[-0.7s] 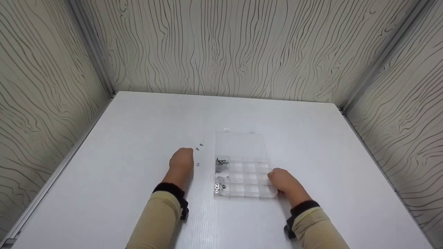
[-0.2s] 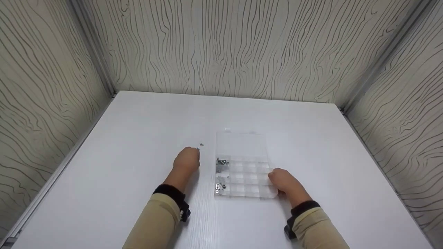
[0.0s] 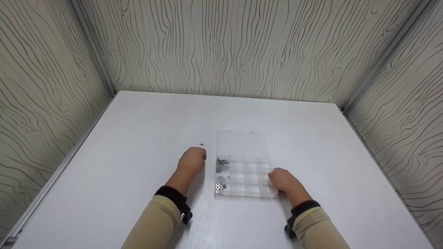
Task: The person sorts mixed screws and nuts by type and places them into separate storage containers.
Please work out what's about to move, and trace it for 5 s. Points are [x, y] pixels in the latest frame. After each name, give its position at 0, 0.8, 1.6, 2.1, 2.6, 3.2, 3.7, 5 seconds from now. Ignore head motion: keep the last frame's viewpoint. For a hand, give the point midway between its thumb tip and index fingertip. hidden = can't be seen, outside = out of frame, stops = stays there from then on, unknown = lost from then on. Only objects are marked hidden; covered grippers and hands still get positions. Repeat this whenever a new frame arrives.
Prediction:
left hand: [209, 167] [222, 173] [203, 171] [204, 172] [213, 176] [224, 190] [221, 177] [206, 160]

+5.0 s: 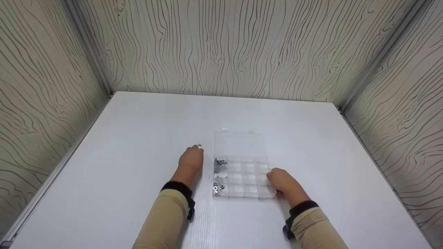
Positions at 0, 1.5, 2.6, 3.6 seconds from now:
left hand: [204, 161] [222, 167] [206, 155] [220, 160]

